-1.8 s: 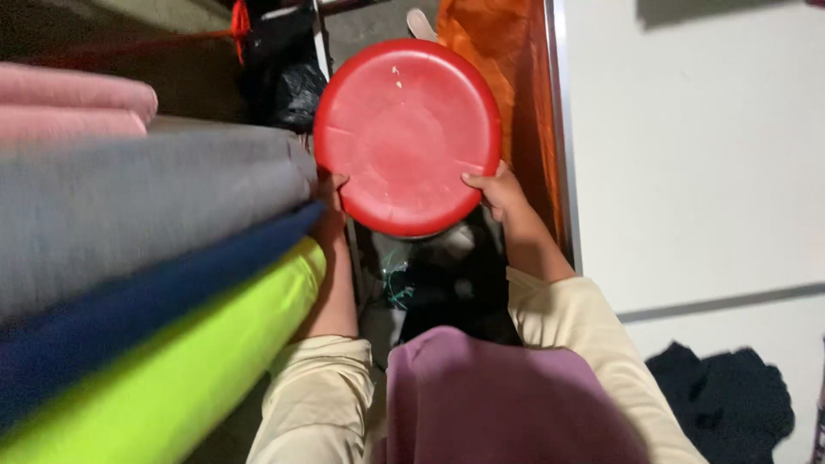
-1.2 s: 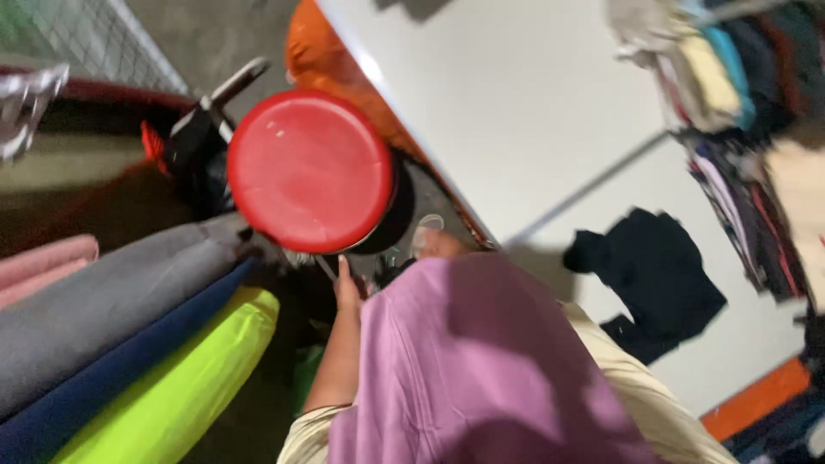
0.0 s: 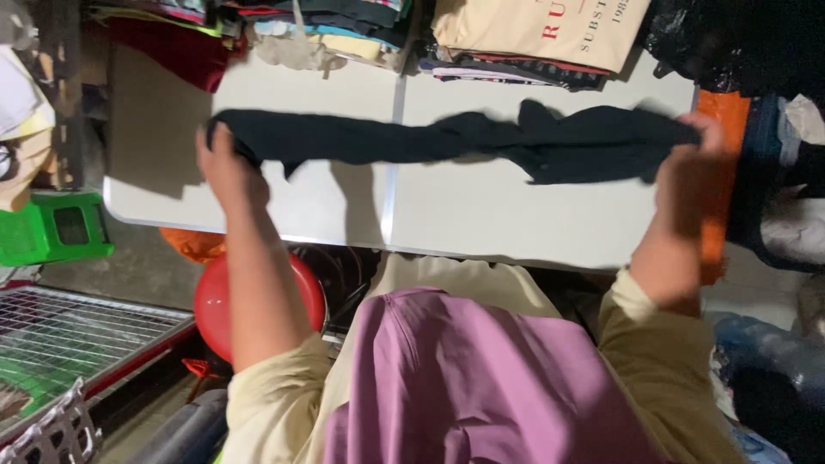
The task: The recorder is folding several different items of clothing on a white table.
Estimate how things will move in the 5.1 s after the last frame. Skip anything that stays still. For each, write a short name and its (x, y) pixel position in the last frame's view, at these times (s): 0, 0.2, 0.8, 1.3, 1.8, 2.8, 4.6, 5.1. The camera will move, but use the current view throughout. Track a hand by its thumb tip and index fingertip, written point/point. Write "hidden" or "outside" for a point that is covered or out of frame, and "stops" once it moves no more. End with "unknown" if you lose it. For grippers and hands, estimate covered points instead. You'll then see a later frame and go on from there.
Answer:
black long-sleeved shirt: (458, 137) (437, 107) (441, 147) (457, 166) (456, 174) (458, 175) (638, 131) (680, 144)
left hand: (218, 127)/(205, 116) (141, 133)/(117, 112) (387, 203)/(367, 176) (386, 217)/(389, 203) (413, 167)/(386, 150) (425, 167)/(413, 148) outside unknown
right hand: (681, 147)/(686, 119) (736, 128)/(746, 88) (496, 203)/(509, 171) (535, 204)/(542, 196) (489, 164)/(504, 151) (549, 187)/(562, 184) (765, 163)/(776, 124) outside

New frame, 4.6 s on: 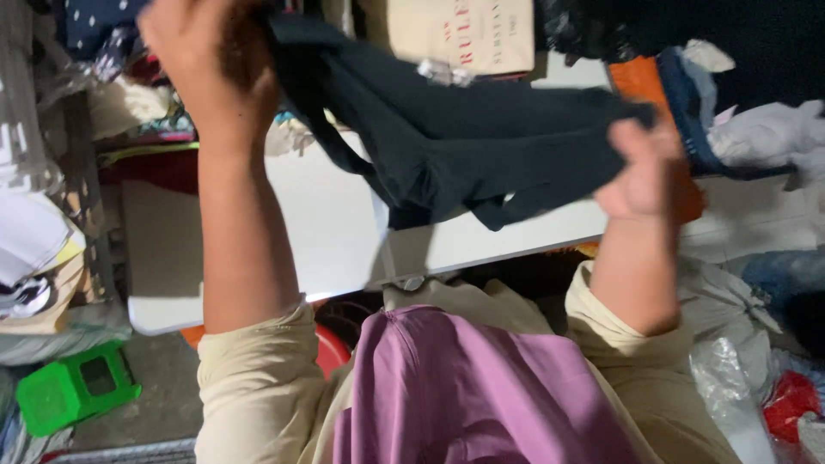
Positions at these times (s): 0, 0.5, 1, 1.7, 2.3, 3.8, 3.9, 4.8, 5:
black long-sleeved shirt: (464, 139) (578, 131) (559, 76) (438, 164) (437, 176) (452, 170) (453, 174) (430, 186) (437, 184)
right hand: (615, 132)/(611, 98) (761, 99)/(754, 71) (688, 237)/(659, 218) (366, 271)/(351, 259) (522, 196)/(542, 172) (534, 210)/(525, 199) (559, 213)/(551, 200) (568, 201)/(581, 209) (578, 202)/(584, 208)

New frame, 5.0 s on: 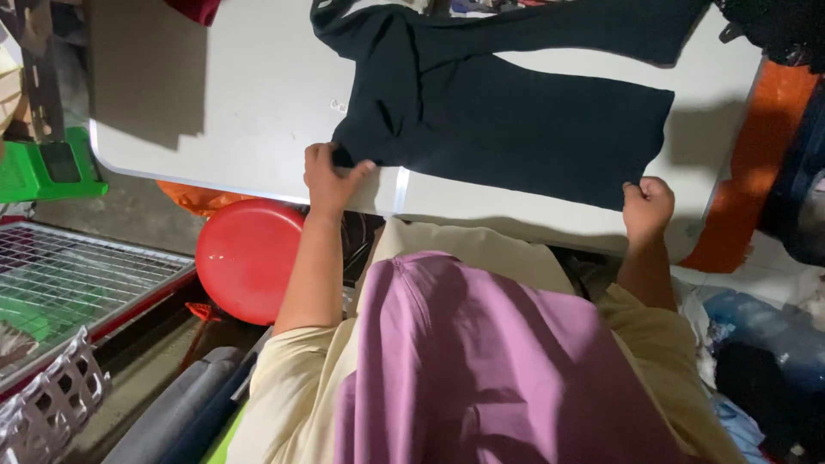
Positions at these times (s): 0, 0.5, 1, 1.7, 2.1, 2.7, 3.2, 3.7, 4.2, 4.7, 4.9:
black long-sleeved shirt: (496, 119) (504, 125) (507, 145) (480, 142) (467, 128) (448, 128) (498, 148) (490, 158) (477, 163) (483, 167) (485, 167)
left hand: (371, 161)/(335, 145) (339, 154)/(327, 152) (367, 179)/(352, 156) (371, 185)/(347, 153) (353, 185)/(346, 166) (348, 176)/(334, 148) (352, 171)/(352, 148) (350, 187)/(339, 170) (407, 190)/(390, 158) (395, 161)/(370, 135) (373, 111)/(364, 78)
right hand: (627, 186)/(632, 194) (642, 185)/(645, 189) (600, 184)/(611, 177) (545, 183)/(571, 158) (386, 100)/(380, 81) (470, 15)/(479, 7) (654, 95)/(652, 91) (612, 192)/(622, 180) (577, 212)/(593, 189) (586, 205)/(596, 189) (603, 169)/(613, 147)

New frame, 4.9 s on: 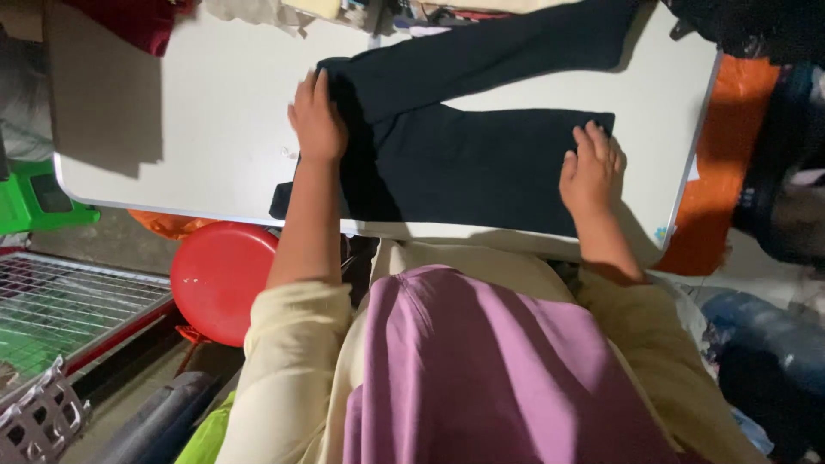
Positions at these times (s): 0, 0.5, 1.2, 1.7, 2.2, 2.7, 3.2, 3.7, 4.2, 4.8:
black long-sleeved shirt: (451, 157) (451, 163) (443, 174) (438, 179) (432, 168) (457, 175) (483, 171) (475, 168) (466, 162) (371, 159)
left hand: (334, 105)/(322, 71) (314, 80)/(317, 66) (299, 151)/(300, 143) (309, 152)/(303, 145) (316, 155)/(316, 148) (331, 161)/(332, 156) (420, 172)/(411, 146) (443, 193)/(420, 144) (395, 182)/(361, 145) (314, 165)/(297, 136)
right hand: (569, 154)/(578, 130) (587, 153)/(594, 142) (591, 190)/(577, 183) (524, 115)/(531, 93) (598, 159)/(597, 149) (604, 197)/(604, 197) (603, 166)/(619, 158) (581, 166)/(617, 158) (582, 149)/(585, 121) (399, 178)/(405, 145)

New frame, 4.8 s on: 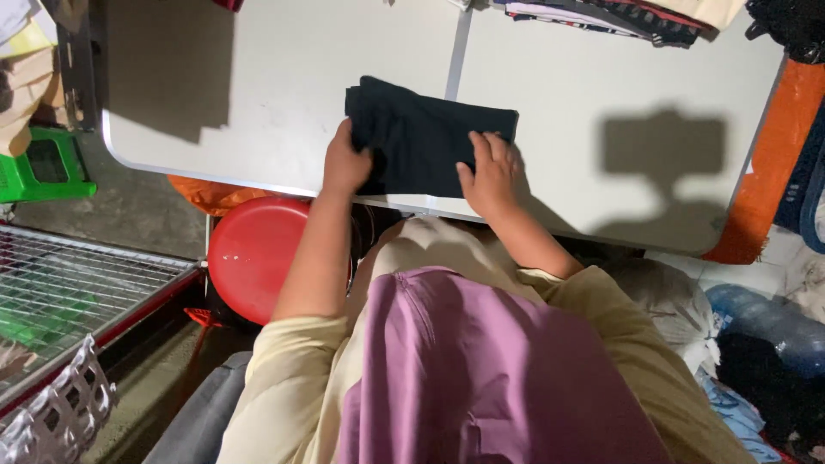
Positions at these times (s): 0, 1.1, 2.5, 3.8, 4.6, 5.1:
black long-sleeved shirt: (432, 144) (423, 151) (430, 147) (467, 143) (483, 150) (494, 156)
left hand: (371, 146)/(357, 114) (394, 179)/(383, 130) (452, 238)/(472, 196) (311, 111)/(361, 105) (372, 168)/(375, 155) (457, 204)/(467, 162)
right hand: (459, 166)/(471, 133) (502, 126)/(515, 124) (522, 117)/(524, 120) (539, 226)/(510, 211) (536, 207)/(534, 199) (565, 136)/(566, 136)

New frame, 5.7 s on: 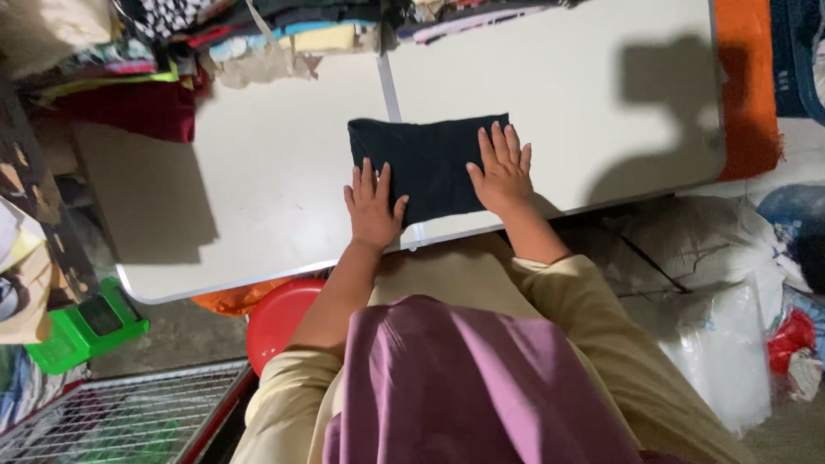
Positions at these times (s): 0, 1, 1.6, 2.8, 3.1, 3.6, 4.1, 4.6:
black long-sleeved shirt: (432, 168) outside outside outside stops
light grey garment: hidden outside outside outside outside (619, 57) (357, 168) (368, 169)
left hand: (402, 197)/(380, 163) (402, 23)/outside outside (522, 193)/(526, 163) (514, 194)/(512, 169) (490, 132)/(478, 111) (296, 150)/(284, 138) (310, 147)/(267, 129)
right hand: (473, 164)/(489, 128) (591, 25)/outside outside (725, 113)/(751, 102) (759, 113)/(791, 85) (563, 183)/(550, 132) (455, 174)/(448, 161) (502, 113)/(510, 100)

